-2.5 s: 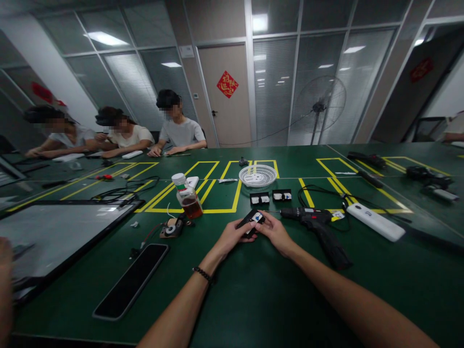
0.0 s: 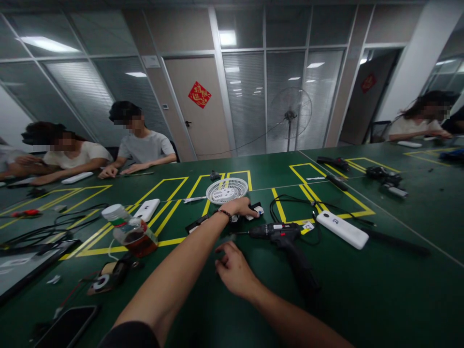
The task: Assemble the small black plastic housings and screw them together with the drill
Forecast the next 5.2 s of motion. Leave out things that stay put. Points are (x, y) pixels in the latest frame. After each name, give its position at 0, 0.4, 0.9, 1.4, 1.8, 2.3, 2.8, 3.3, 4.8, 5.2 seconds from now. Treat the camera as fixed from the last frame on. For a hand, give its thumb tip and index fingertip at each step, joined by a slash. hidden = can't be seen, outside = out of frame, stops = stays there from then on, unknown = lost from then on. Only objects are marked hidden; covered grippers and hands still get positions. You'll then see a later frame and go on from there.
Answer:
black plastic housing with white inserts: (254, 211) (244, 206) (201, 252) (207, 255) (207, 255) (200, 247) stops
black cordless drill: (285, 235) (285, 235) (285, 235) (285, 235) (285, 235) (290, 225) (295, 215) (278, 239) (280, 248) (280, 248)
left hand: (258, 216)/(250, 212) (243, 208)/(244, 211) (193, 249)/(204, 248) (200, 259)/(209, 251) (198, 262)/(207, 252) (188, 257)/(196, 248) (188, 255)/(195, 246) (191, 253)/(197, 245) (199, 256)/(191, 240) (198, 256)/(190, 241)
right hand: (219, 263)/(215, 253) (217, 264)/(214, 255) (211, 263)/(217, 246) (202, 278)/(215, 241) (199, 280)/(212, 243) unknown

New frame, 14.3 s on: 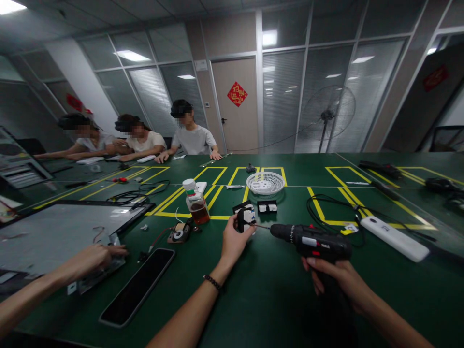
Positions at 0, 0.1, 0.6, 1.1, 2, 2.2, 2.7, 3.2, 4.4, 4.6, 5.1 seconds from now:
black plastic housing with white inserts: (246, 218) (246, 219) (246, 218) (245, 218) (242, 215) (245, 221) (247, 222) (255, 235) (236, 216) (238, 218) (240, 217)
black cordless drill: (321, 244) (321, 244) (321, 244) (321, 243) (325, 239) (333, 231) (319, 239) (329, 235) (323, 235) stops
small clear bag of screws: (267, 226) (267, 226) (267, 226) (267, 226) (267, 226) (267, 226) (267, 226) (267, 226) (254, 215) (254, 217) (253, 222)
left hand: (254, 225)/(244, 215) (255, 225)/(244, 215) (254, 225)/(244, 215) (254, 226)/(244, 215) (251, 222)/(244, 215) (251, 221)/(249, 218) (251, 221)/(251, 217) (257, 251)/(256, 220) (242, 224)/(234, 209) (244, 226)/(236, 209) (246, 226)/(240, 210)
right hand: (312, 258)/(307, 268) (312, 258)/(307, 268) (312, 259)/(307, 269) (311, 258)/(307, 269) (317, 255)/(306, 256) (325, 243)/(314, 247) (317, 253)/(309, 259) (329, 240)/(329, 248) (263, 216)/(257, 213) (258, 215)/(255, 214) (258, 221)/(258, 224)

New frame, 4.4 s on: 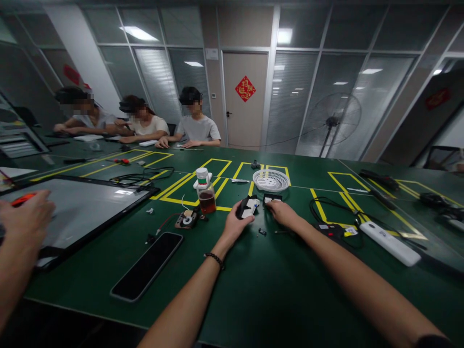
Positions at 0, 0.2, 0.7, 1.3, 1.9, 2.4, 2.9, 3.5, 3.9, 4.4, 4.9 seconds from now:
black plastic housing with white inserts: (248, 208) (250, 209) (252, 209) (255, 211) (258, 211) stops
small clear bag of screws: (264, 209) (262, 211) (262, 215) (266, 220) (266, 220) (265, 220) (264, 218) (270, 221) stops
left hand: (254, 216)/(246, 201) (255, 217)/(248, 202) (258, 218)/(251, 202) (261, 219)/(257, 205) (262, 220)/(260, 207) (261, 218)/(261, 208) (260, 217)/(259, 209) (263, 219)/(263, 210) stops
right hand: (272, 210)/(266, 207) (268, 209)/(264, 208) (268, 215)/(266, 217) (275, 228)/(272, 230) (275, 228)/(270, 230) (267, 232)/(264, 228) (266, 229)/(266, 228) (269, 215)/(267, 214) (271, 214)/(268, 209) stops

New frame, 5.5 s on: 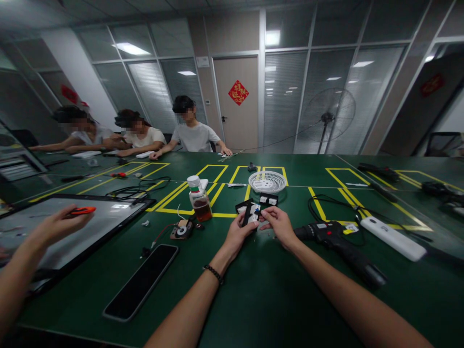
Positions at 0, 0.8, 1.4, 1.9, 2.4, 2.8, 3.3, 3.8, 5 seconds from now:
left hand: (258, 223)/(254, 211) (260, 224)/(252, 209) (255, 220)/(251, 210) (250, 217)/(248, 211) (254, 219)/(250, 212) (253, 218)/(249, 211) (252, 217)/(249, 211) (255, 218)/(250, 211) (257, 219)/(253, 212)
right hand: (265, 213)/(264, 214) (263, 219)/(264, 218) (261, 221)/(261, 220) (268, 236)/(273, 232) (267, 228)/(267, 229) (261, 217)/(260, 215) (261, 217)/(259, 215) (261, 218)/(261, 217) (263, 218)/(263, 215)

